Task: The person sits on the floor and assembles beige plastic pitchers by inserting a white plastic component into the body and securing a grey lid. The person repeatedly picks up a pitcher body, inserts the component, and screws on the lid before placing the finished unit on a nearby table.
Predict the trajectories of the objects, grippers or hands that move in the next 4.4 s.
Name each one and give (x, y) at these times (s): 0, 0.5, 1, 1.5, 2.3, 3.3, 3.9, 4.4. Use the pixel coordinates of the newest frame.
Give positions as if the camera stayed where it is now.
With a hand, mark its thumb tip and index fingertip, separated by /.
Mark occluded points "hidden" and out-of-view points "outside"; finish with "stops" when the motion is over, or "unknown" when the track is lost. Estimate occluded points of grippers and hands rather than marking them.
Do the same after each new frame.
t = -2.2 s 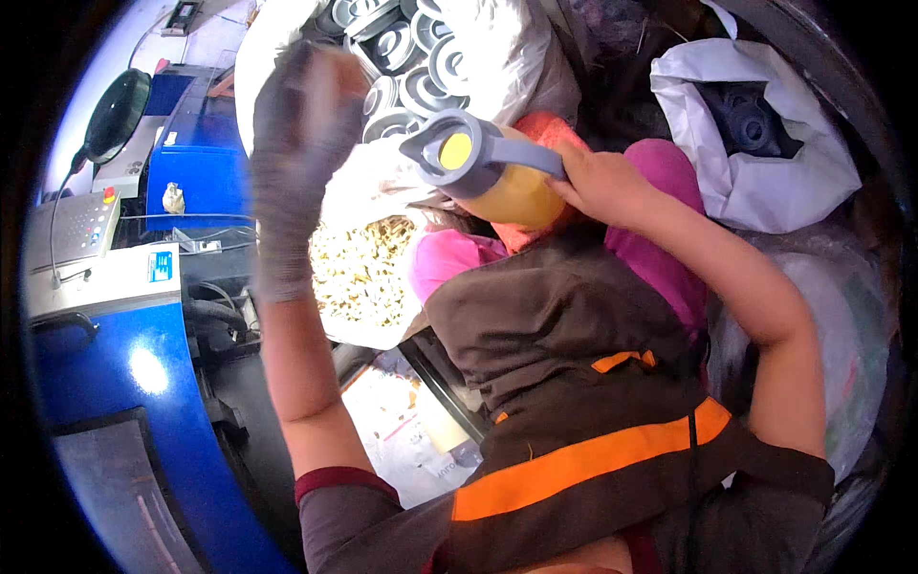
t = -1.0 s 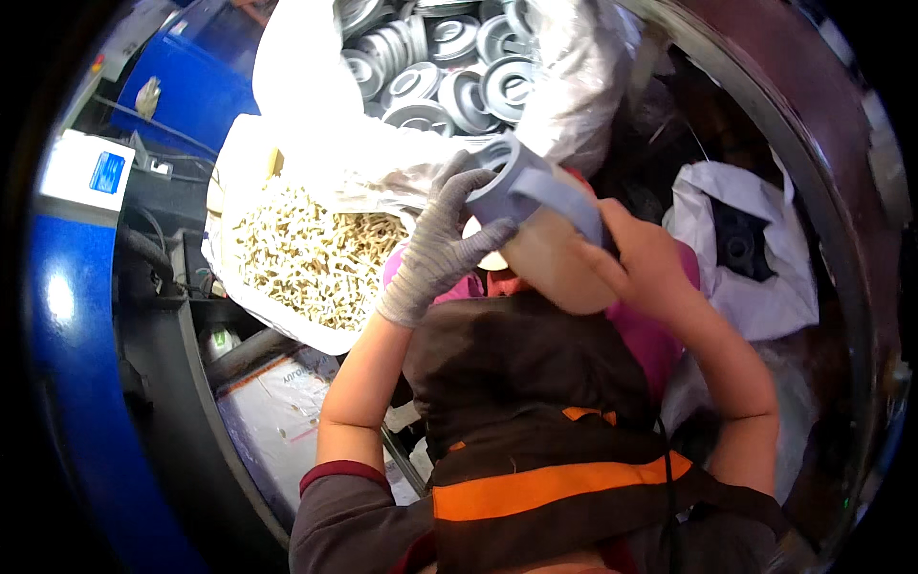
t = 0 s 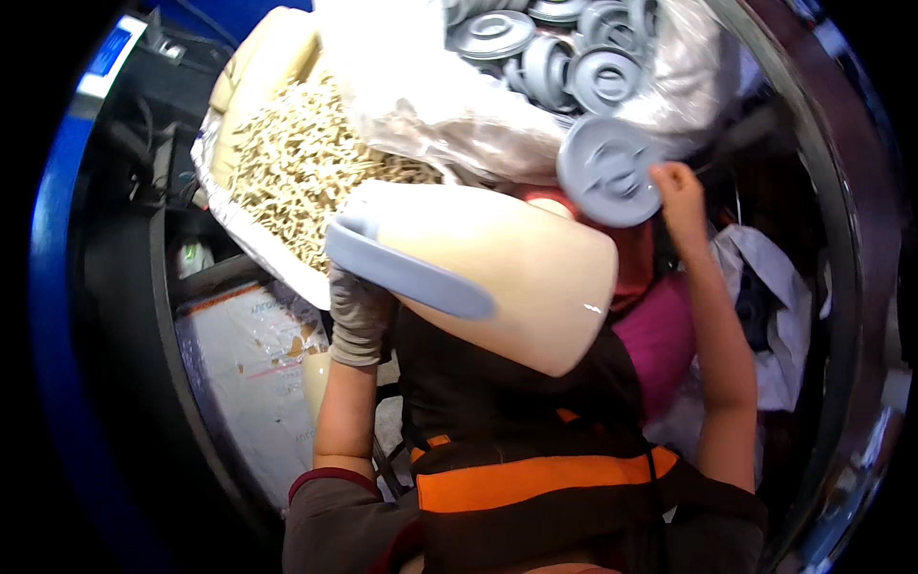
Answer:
beige pitcher with grey handle: (480, 273) (463, 249) (469, 242) (498, 295) (553, 338) hidden hidden hidden
round grey screw-on base lid: (610, 169) (604, 189) (610, 285) (611, 332) hidden hidden hidden hidden
beige pitcher body: (316, 380) (316, 380) (316, 380) (316, 380) (316, 380) (316, 380) (316, 380) (338, 403)
left hand: (329, 264)/(360, 226) (329, 243)/(362, 213) (344, 246)/(377, 221) (360, 252)/(398, 218) (437, 359)/(433, 250) (473, 255)/(467, 223) (291, 311)/(291, 308) (330, 369)/(313, 358)
right hand: (649, 164)/(654, 168) (592, 212)/(622, 172) (610, 313)/(649, 241) (599, 365)/(638, 308) (659, 372)/(652, 350) unknown

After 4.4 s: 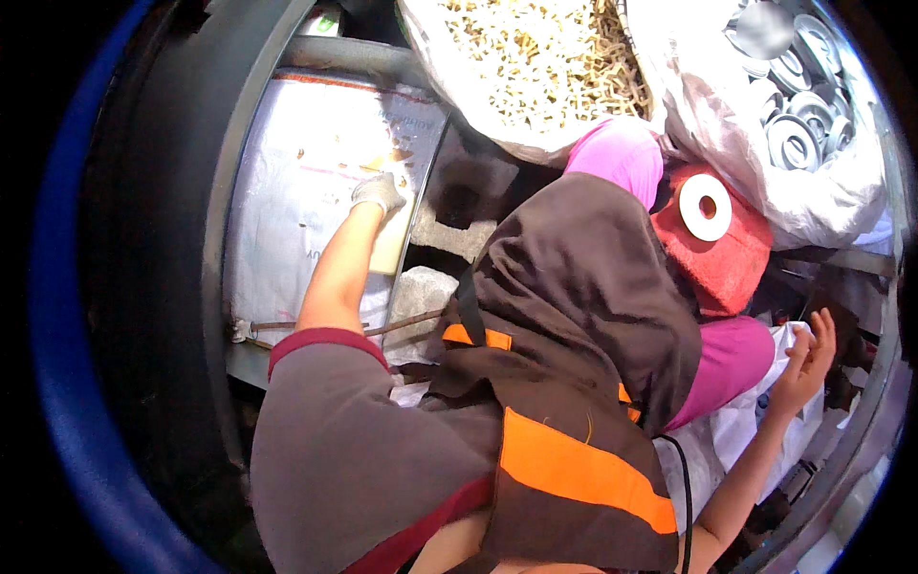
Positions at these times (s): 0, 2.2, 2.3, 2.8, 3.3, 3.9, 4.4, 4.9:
beige pitcher body: (389, 237) (744, 438) (745, 444) (732, 423) (665, 396) (676, 378) (670, 371) (666, 369)
grey pitcher top with spout and handle: hidden hidden hidden (591, 470) (759, 373) (737, 314) (747, 327) (724, 310)
left hand: (403, 200)/(390, 182) (680, 289)/(679, 296) (681, 288)/(679, 296) (700, 300)/(700, 307) (745, 362)/(756, 336) (724, 255)/(727, 290) (706, 297)/(717, 300) (715, 250)/(715, 298)
right hand: (807, 338)/(819, 318) (604, 480)/(611, 472) (601, 488)/(613, 478) (603, 477)/(612, 477) (761, 393)/(771, 380) (768, 365)/(757, 344) (773, 377)/(761, 358) (756, 351)/(747, 338)

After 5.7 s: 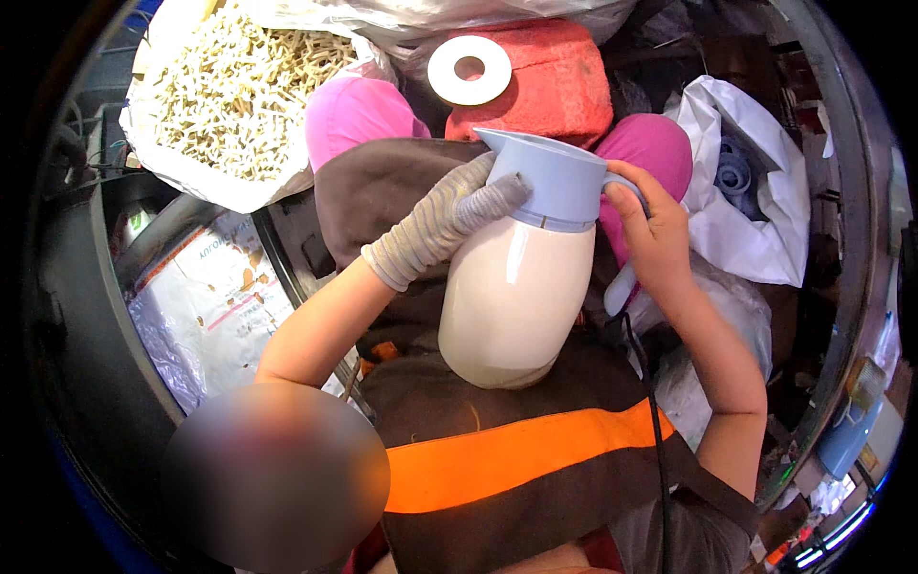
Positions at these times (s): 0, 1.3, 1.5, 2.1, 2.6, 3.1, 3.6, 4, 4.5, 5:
white ring-shaped tool: (469, 69) (422, 36) outside hidden outside (473, 64) stops
beige pitcher body: (516, 298) (595, 74) (543, 78) (541, 80) (546, 91) (579, 152) (481, 119) (464, 92) (458, 39) (473, 72)
grey pitcher top with spout and handle: (545, 178) (675, 27) (563, 7) (520, 4) (573, 52) (575, 46) (354, 82) (329, 84) (329, 77) (326, 88)
round grey screw-on base lid: hidden outside outside outside outside outside outside outside outside (667, 85)
left hand: (529, 174)/(550, 165) (462, 14)/outside outside unknown
right hand: (611, 186)/(609, 167) (730, 94)/(709, 90) (624, 54)/(617, 39) (595, 101)/(616, 87) (599, 101)/(615, 83) (663, 79)/(654, 93) outside outside (611, 38)/outside (675, 102)/(666, 33)

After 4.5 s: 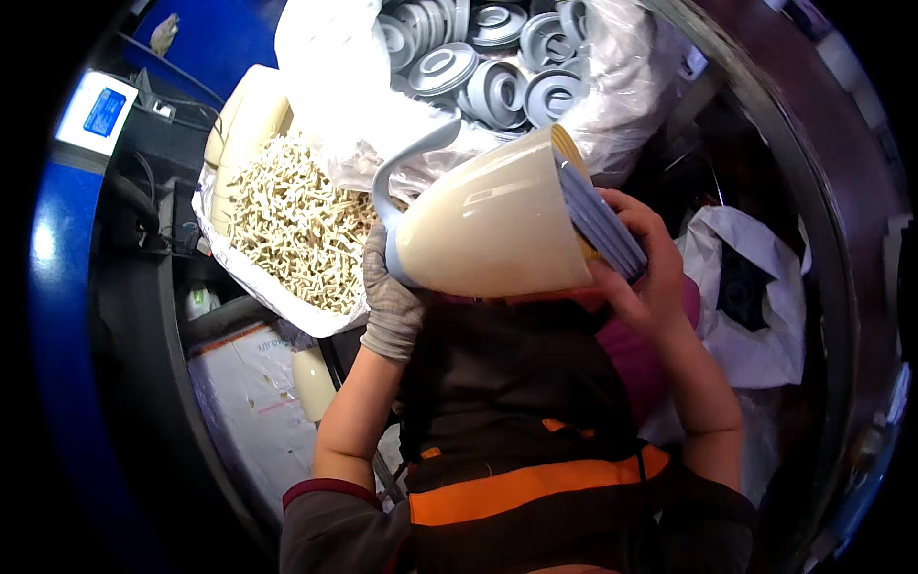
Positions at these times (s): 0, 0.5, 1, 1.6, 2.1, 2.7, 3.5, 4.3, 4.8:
beige pitcher body: (495, 222) (506, 258) (506, 292) (523, 273) (532, 284) (545, 286) (525, 311) (848, 210) hidden
grey pitcher top with spout and handle: (394, 250) (394, 266) (409, 287) (374, 280) (401, 295) (418, 286) (400, 283) hidden hidden
round grey screw-on base lid: (600, 220) (637, 292) (629, 336) (643, 278) (643, 288) (655, 300) (638, 340) hidden hidden
left hand: (371, 232)/(406, 216) (371, 249)/(410, 228) (389, 257)/(428, 242) (341, 270)/(370, 240) (373, 272)/(405, 247) (394, 262)/(429, 243) (379, 243)/(419, 228) (423, 243)/(443, 233) (269, 304)/(274, 305)
right hand: (601, 252)/(615, 201) (644, 302)/(645, 233) (614, 364)/(643, 295) (632, 271)/(626, 229) (663, 237)/(642, 194) (691, 278)/(650, 202) (630, 355)/(656, 284) unknown

